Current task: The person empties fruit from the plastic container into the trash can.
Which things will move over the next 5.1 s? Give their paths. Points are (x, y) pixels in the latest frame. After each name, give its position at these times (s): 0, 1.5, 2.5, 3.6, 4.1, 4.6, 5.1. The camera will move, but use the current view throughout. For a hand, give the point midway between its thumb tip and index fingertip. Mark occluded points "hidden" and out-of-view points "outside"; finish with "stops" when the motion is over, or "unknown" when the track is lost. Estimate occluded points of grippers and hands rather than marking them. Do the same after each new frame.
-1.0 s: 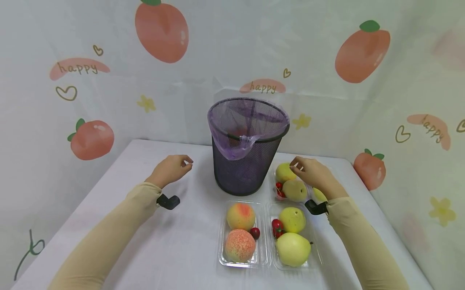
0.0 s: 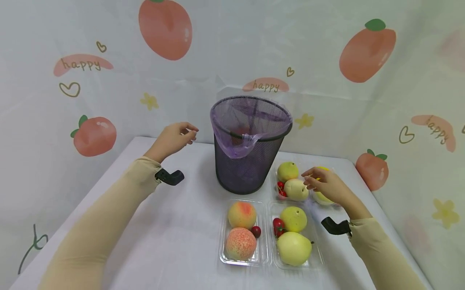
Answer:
left hand: (194, 132) (214, 105) stops
right hand: (303, 179) (313, 218) (305, 223) (306, 224) (306, 223) (307, 222) (306, 218)

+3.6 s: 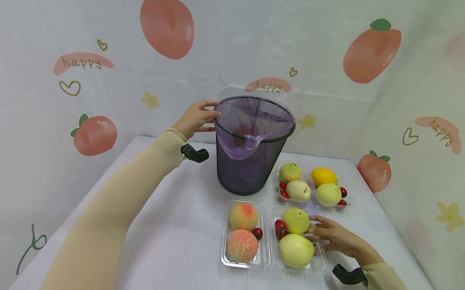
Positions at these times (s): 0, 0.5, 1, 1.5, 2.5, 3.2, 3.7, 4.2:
clear plastic container: (296, 238) (297, 238) (297, 238) (299, 239) (300, 239) (307, 221) (316, 198) (323, 162)
round yellow-green pear: (296, 221) (296, 221) (296, 221) (297, 221) (298, 221) (307, 203) (315, 175) (322, 139)
oval pale yellow pear: (296, 251) (296, 251) (296, 251) (298, 251) (299, 252) (305, 234) (314, 205) (319, 170)
red strawberry: (281, 233) (281, 233) (281, 233) (282, 233) (283, 233) (290, 215) (296, 185) (301, 150)
small red cherry: (280, 225) (280, 225) (280, 225) (280, 226) (282, 226) (289, 207) (294, 178) (299, 143)
right hand: (308, 226) (308, 225) (309, 224) (309, 220) (313, 224) (323, 206) (332, 179) (342, 144)

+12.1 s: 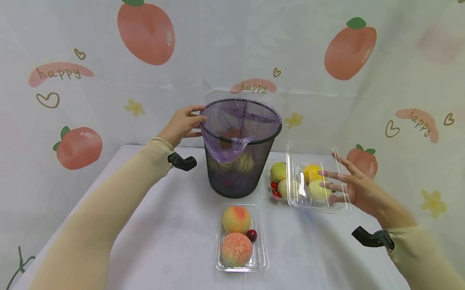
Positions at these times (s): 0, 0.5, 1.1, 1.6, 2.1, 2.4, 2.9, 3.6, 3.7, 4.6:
clear plastic container: (315, 177) (311, 212) (316, 235) (320, 240) (318, 242) stops
right hand: (335, 164) (325, 198) (330, 219) (337, 222) (338, 223) (337, 225) (337, 225) (344, 199) (343, 189) (277, 196)

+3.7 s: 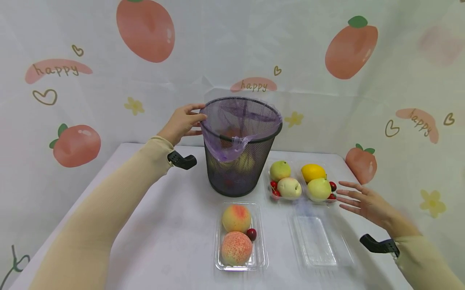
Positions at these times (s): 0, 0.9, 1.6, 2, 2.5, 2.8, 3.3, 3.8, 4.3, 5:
clear plastic container: (240, 236) (240, 236) (240, 236) (240, 236) (240, 236) (240, 237) (238, 236) (244, 237) (258, 225) (285, 205)
yellow peach with red blush: (236, 218) (236, 218) (236, 218) (236, 218) (236, 218) (236, 219) (234, 218) (238, 219) (251, 206) (275, 186)
speckled pink peach: (236, 248) (236, 248) (236, 248) (236, 248) (236, 248) (235, 249) (233, 248) (238, 249) (251, 236) (277, 216)
dark red cherry: (251, 234) (251, 234) (251, 234) (251, 234) (251, 234) (252, 233) (248, 234) (254, 233) (267, 223) (292, 204)
right hand: (343, 189) (277, 195) (259, 214) (256, 218) (253, 221) (253, 218) (251, 215) (256, 215) (271, 204) (296, 182)

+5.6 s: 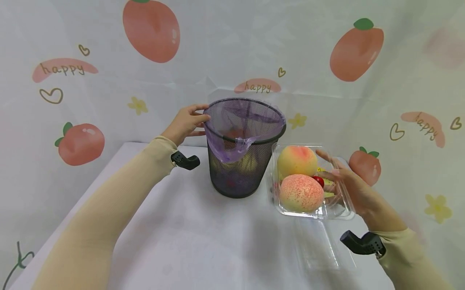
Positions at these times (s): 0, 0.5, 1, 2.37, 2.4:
clear plastic container: (310, 182) (316, 145) (302, 115) (270, 96) (270, 96)
yellow peach with red blush: (297, 163) (304, 124) (298, 97) (269, 83) (269, 84)
speckled pink peach: (302, 193) (306, 153) (293, 121) (259, 109) (259, 110)
dark red cherry: (318, 182) (326, 146) (318, 123) (280, 103) (280, 104)
right hand: (323, 160) (330, 123) (324, 94) (286, 76) (286, 76)

